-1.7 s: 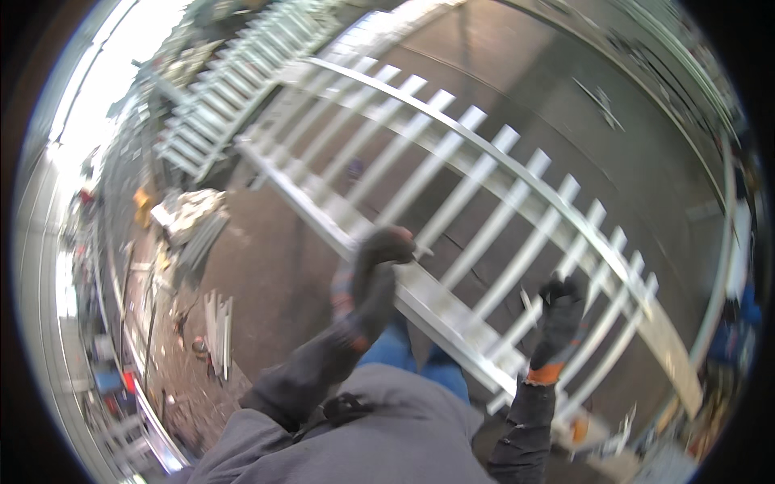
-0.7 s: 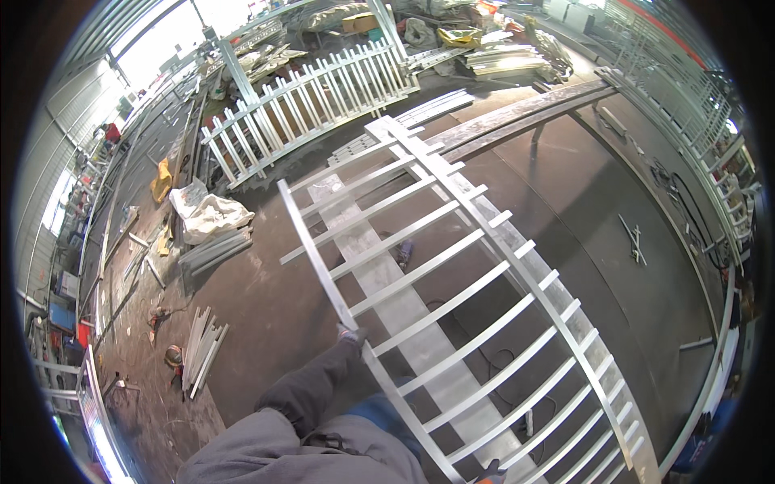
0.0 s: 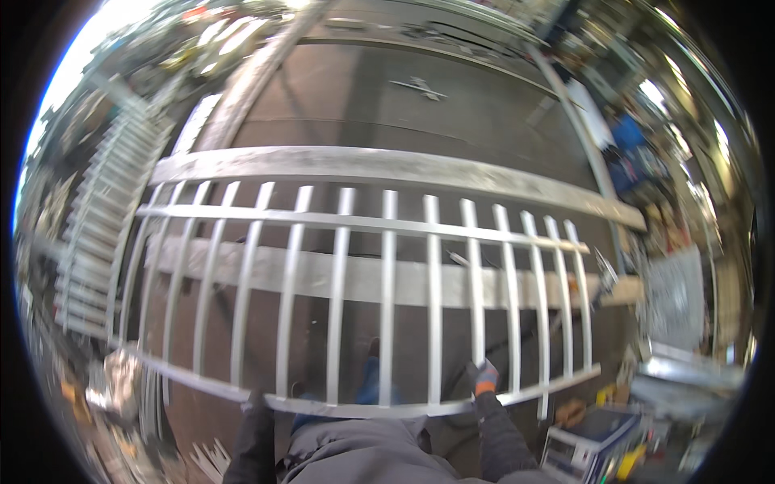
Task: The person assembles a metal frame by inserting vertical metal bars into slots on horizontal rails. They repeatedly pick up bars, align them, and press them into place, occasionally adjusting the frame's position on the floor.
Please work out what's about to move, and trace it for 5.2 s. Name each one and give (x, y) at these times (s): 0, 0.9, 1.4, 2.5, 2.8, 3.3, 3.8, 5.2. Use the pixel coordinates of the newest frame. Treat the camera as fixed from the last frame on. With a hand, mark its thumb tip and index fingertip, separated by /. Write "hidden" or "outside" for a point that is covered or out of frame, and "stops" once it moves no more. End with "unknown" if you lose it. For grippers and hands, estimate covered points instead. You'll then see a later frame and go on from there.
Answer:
silver metal fence panel: (369, 302) (294, 352) (276, 373) (278, 259) (256, 223) (245, 192) (282, 182) (244, 170)
left hand: (257, 387)/(258, 390) (254, 425)/(248, 422) (203, 423)/(212, 415) (98, 225)/(113, 208) (156, 216)/(137, 222) (193, 178)/(186, 183) (211, 162)/(198, 167) (76, 157)/(61, 159)
right hand: (469, 364)/(475, 362) (443, 403)/(454, 405) (473, 393)/(492, 384) (512, 250)/(514, 238) (511, 216)/(506, 212) (518, 194)/(508, 210) (551, 191)/(540, 204) (537, 199)/(532, 206)

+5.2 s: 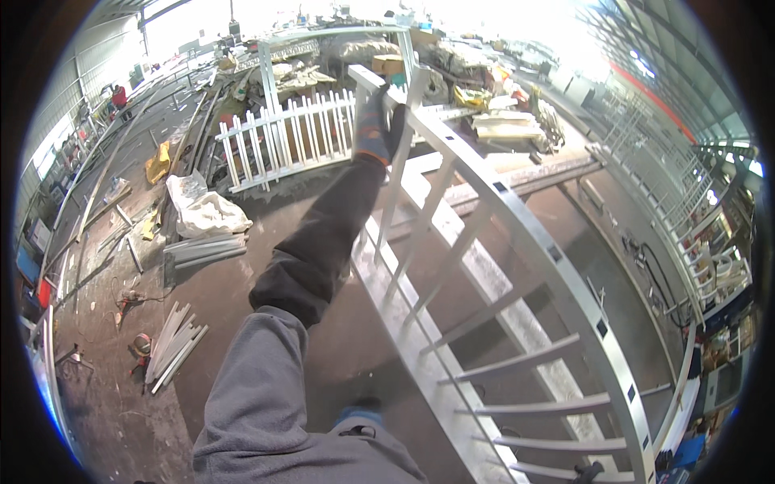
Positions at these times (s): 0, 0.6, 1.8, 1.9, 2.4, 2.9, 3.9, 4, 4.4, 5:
silver metal fence panel: (503, 290) (478, 273) (473, 245) (472, 240) (443, 200) (443, 204) (446, 203) (447, 203) (409, 176) (408, 179)
left hand: (400, 110)/(386, 91) (434, 77)/(425, 63) (417, 102)/(409, 95) (414, 104)/(407, 97) (397, 114)/(394, 106) (396, 111)/(390, 98) (403, 109)/(400, 94) (406, 111)/(402, 94) (414, 115)/(406, 90) (393, 116)/(402, 116)
right hand: (597, 462)/(589, 463) (598, 461)/(588, 459) (410, 223)/(437, 213) (409, 210)/(434, 204) (397, 201)/(409, 196) (403, 193)/(411, 190) (408, 197)/(416, 193) (408, 198)/(419, 194) (465, 176)/(473, 172) (454, 158)/(450, 179)

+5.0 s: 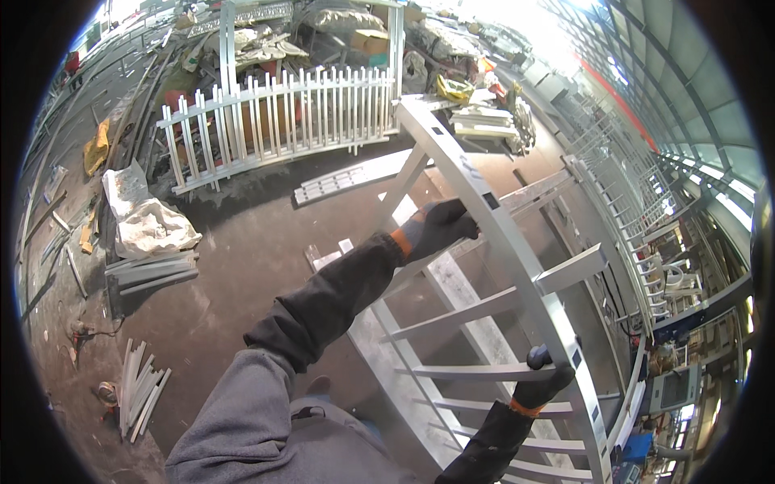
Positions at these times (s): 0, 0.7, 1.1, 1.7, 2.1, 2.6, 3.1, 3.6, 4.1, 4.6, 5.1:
silver metal fence panel: (509, 363) (494, 367) (502, 321) (503, 311) (491, 324) (501, 291) (516, 337) (530, 382) (534, 398) (537, 396) (548, 426)
left hand: (474, 222)/(481, 215) (477, 189)/(487, 202) (475, 206)/(479, 224) (429, 245)/(447, 251) (424, 247)/(444, 255) (450, 225)/(470, 224) (446, 193)/(462, 213) (455, 173)/(472, 189) (466, 183)/(475, 192) (440, 161)/(461, 179) (499, 356)/(513, 316)
right hand: (577, 371)/(548, 359) (574, 352)/(550, 361) (516, 403)/(524, 394) (413, 240)/(425, 241) (404, 251)/(415, 249) (430, 229)/(448, 226) (425, 269)/(461, 275) (532, 349)/(533, 348) (529, 339)/(535, 336) (524, 339)/(526, 337) (513, 338)/(516, 340)

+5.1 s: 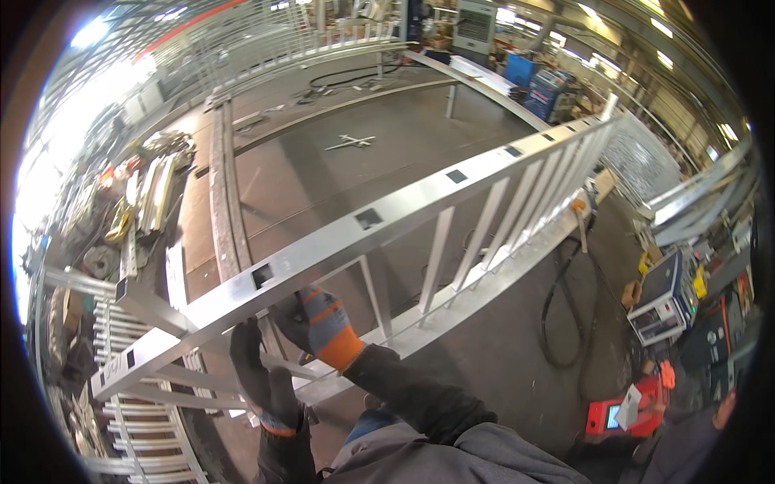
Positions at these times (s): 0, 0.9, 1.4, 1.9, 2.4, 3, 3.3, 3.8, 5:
silver metal fence panel: (406, 260) (468, 232) (419, 254) (439, 268) (436, 265) (434, 267) (437, 258) (438, 254) (372, 294)
left hand: (269, 371)/(241, 327) (211, 289)/(235, 270) (236, 347)/(253, 314) (290, 339)/(288, 337) (269, 348)/(286, 341) (269, 358)/(290, 346) (286, 351)/(291, 330) (285, 333)/(286, 341) (254, 310)/(264, 293)
right hand: (277, 311)/(285, 301) (406, 271)/(420, 242) (364, 300)/(354, 294) (394, 325)/(379, 301) (390, 318)/(372, 291) (387, 318)/(372, 291) (385, 309)/(372, 285) (390, 300)/(373, 279) (431, 256)/(415, 240)

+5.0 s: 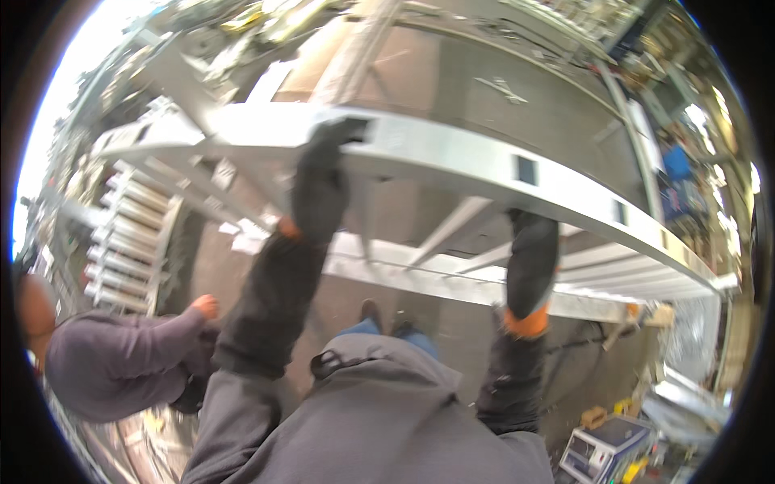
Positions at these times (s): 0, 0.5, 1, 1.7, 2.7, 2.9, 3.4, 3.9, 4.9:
silver metal fence panel: (454, 218) (519, 230) (452, 343) (401, 360) (458, 342) (458, 336) (456, 338) (466, 336) (480, 344)
left hand: (324, 139)/(347, 130) (228, 142)/(287, 109) (225, 347)/(251, 296) (288, 402)/(299, 400) (276, 390)/(294, 388) (273, 383)/(292, 379) (269, 368)/(287, 363) (381, 397)/(388, 393) (393, 408)/(394, 408)
right hand: (527, 233)/(525, 207) (651, 317)/(642, 291) (634, 398)/(628, 374) (503, 434)/(489, 424) (457, 428)/(463, 425) (450, 426)/(455, 422) (458, 417)/(458, 412) (469, 403)/(463, 401) (539, 401)/(537, 398)

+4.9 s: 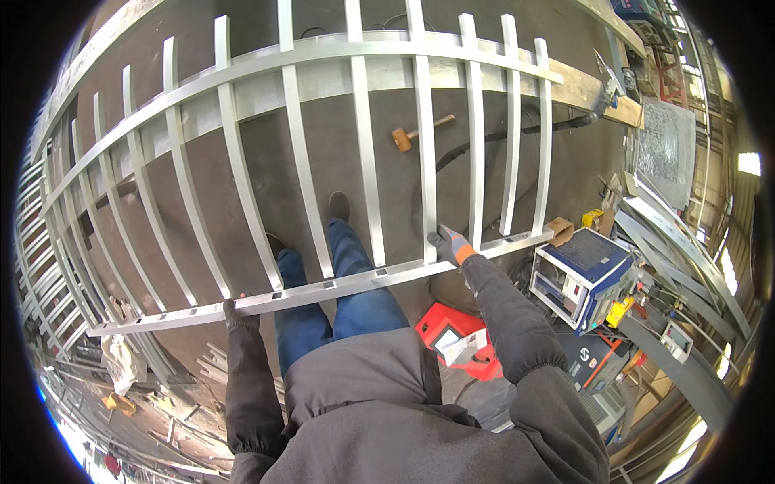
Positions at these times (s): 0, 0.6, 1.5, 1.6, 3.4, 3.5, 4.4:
silver metal fence panel: (297, 169) (299, 173) (302, 173) (302, 173) (283, 185) (281, 186) (268, 184)
right hand: (428, 234)/(430, 228) (429, 237)/(433, 228) (427, 248)/(436, 233) (426, 251)/(436, 234) (402, 245)/(405, 232) (393, 248)/(399, 234) (387, 248)/(390, 241)

